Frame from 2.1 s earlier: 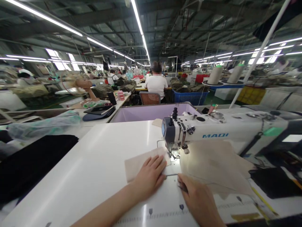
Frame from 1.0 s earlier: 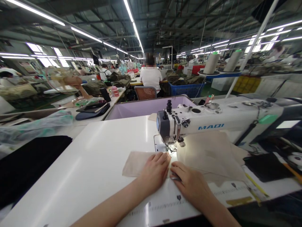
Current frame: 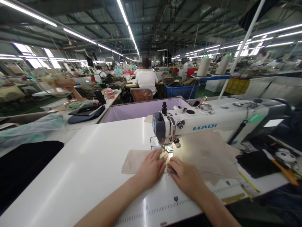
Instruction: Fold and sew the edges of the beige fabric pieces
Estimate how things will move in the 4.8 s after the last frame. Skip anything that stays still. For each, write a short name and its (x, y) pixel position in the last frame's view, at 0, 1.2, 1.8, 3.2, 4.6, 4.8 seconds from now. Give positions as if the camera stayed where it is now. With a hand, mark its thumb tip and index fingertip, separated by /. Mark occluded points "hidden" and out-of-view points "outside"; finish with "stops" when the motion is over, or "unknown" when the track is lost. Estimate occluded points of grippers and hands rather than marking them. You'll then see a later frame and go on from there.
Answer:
beige fabric piece: (146, 162) (145, 146) (144, 146) (163, 170) (145, 170) (146, 170)
left hand: (165, 164)/(169, 156) (161, 156)/(166, 153) (160, 157)/(165, 151) (162, 162)/(164, 154) (162, 166)/(165, 159) (162, 165)/(165, 159)
right hand: (171, 171)/(168, 170) (171, 167)/(166, 165) (172, 168)/(166, 165) (176, 168)/(166, 163) (168, 171)/(165, 169) (169, 171)/(165, 169)

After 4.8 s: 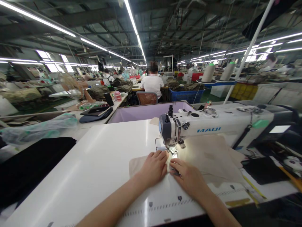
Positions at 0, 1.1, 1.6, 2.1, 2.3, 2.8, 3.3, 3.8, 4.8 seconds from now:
beige fabric piece: (151, 168) (151, 169) (150, 156) (149, 150) (150, 149) (147, 152) (140, 124) stops
beige fabric piece: (208, 157) (208, 157) (208, 157) (208, 157) (208, 157) (208, 157) (208, 157) (207, 155) (160, 167)
small metal thread snips: (174, 172) (177, 179) (173, 164) (174, 169) (174, 170) (176, 169) (193, 170) (189, 164) (187, 165)
left hand: (166, 165)/(170, 159) (168, 177)/(174, 170) (167, 160)/(170, 159) (165, 155)/(169, 151) (163, 155)/(166, 148) (158, 159)/(161, 153) (155, 153)/(156, 146) (154, 152)/(156, 145) (144, 164)/(140, 175)
right hand: (172, 171)/(169, 168) (177, 178)/(171, 170) (174, 164)/(169, 161) (174, 169)/(170, 166) (175, 170)/(170, 165) (178, 169)/(171, 163) (192, 168)/(190, 169) (190, 164)/(189, 166) (178, 167)/(178, 164)

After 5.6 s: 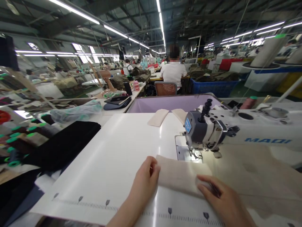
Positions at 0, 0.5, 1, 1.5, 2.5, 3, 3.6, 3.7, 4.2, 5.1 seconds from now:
beige fabric piece: (182, 175) (182, 177) (182, 175) (181, 174) (181, 172) (185, 174) (183, 152) (182, 152) (183, 152) (181, 142)
small metal thread snips: (213, 189) (214, 191) (214, 189) (216, 186) (214, 184) (211, 187) (195, 181) stops
left hand: (157, 167)/(157, 166) (158, 167)/(163, 171) (158, 166)/(163, 170) (159, 163)/(162, 167) (160, 162)/(161, 166) (164, 170)/(170, 169) (184, 152)/(186, 143) (185, 152)/(186, 145) (187, 152)/(188, 146) (188, 154)/(187, 155)
right hand: (200, 183)/(197, 179) (201, 185)/(198, 181) (201, 182)/(198, 179) (203, 178)/(200, 182) (205, 178)/(201, 183) (208, 183)/(205, 185) (196, 179)/(190, 172) (196, 179)/(191, 172) stops

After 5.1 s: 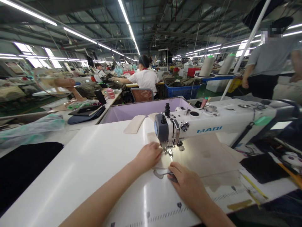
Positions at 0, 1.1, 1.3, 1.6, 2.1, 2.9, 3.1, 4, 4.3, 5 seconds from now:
beige fabric piece: (156, 146) (153, 136) (153, 137) (153, 137) (146, 144) (147, 174) (147, 173) (148, 172) (147, 158) (145, 153)
small metal thread snips: (172, 177) (186, 168) (178, 171) (179, 171) (178, 171) (175, 174) (175, 173) (177, 179) (173, 168) (173, 172)
left hand: (163, 156)/(163, 157) (163, 158)/(167, 154) (163, 158)/(168, 153) (163, 157)/(167, 153) (162, 159)/(163, 155) (168, 168)/(169, 164) (168, 169)/(169, 163) (168, 181)/(173, 173) (165, 167)/(167, 164) (163, 159)/(167, 155)
right hand: (172, 176)/(168, 174) (185, 168)/(179, 167) (181, 170)/(175, 169) (180, 170)/(175, 169) (181, 171)/(175, 169) (174, 173)/(170, 170) (173, 173)/(170, 170) (177, 178)/(171, 174) (174, 167)/(170, 165) (173, 171)/(171, 168)

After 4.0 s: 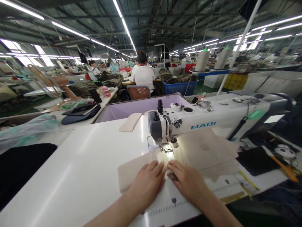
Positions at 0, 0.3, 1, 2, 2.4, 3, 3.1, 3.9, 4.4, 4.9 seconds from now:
beige fabric piece: (143, 170) (142, 156) (141, 151) (149, 167) (142, 169) (141, 165) (141, 165) (142, 163) (142, 159) (141, 147)
small metal thread snips: (172, 176) (168, 165) (168, 169) (171, 180) (170, 183) (169, 173) (168, 172) (168, 171) (170, 174) (167, 164)
left hand: (163, 178)/(168, 169) (161, 164)/(163, 161) (158, 157)/(163, 152) (132, 166)/(134, 167) (164, 170)/(167, 161) (163, 164)/(165, 154) (163, 164)/(165, 154) (163, 164)/(165, 155) (163, 174)/(167, 167) (159, 157)/(163, 155)
right hand: (172, 174)/(167, 171) (169, 164)/(165, 162) (168, 168)/(166, 165) (170, 178)/(166, 170) (172, 182)/(164, 175) (169, 172)/(164, 169) (169, 172)/(164, 169) (169, 172)/(163, 169) (171, 173)/(164, 168) (169, 164)/(163, 164)

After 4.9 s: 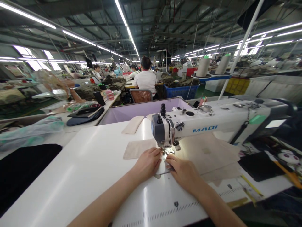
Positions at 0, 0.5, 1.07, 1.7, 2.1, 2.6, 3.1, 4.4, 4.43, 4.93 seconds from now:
beige fabric piece: (144, 149) (143, 150) (143, 151) (166, 190) (162, 176) (162, 172) (165, 197) (165, 186) (165, 186) (163, 179)
small metal thread snips: (169, 166) (172, 172) (171, 171) (173, 181) (169, 168) (168, 166) (174, 189) (172, 177) stops
left hand: (162, 159)/(165, 158) (160, 160)/(165, 153) (160, 160)/(164, 155) (163, 176)/(168, 168) (161, 165)/(165, 160) (161, 163)/(163, 151) (166, 190)/(169, 171) (165, 179)/(167, 163) (165, 180)/(168, 163) (164, 183)/(170, 170)
right hand: (171, 167)/(166, 167) (174, 174)/(166, 168) (174, 173)/(167, 169) (178, 183)/(167, 176) (171, 169)/(165, 167) (170, 167)/(164, 165) (177, 189)/(171, 188) (173, 177)/(167, 174) stops

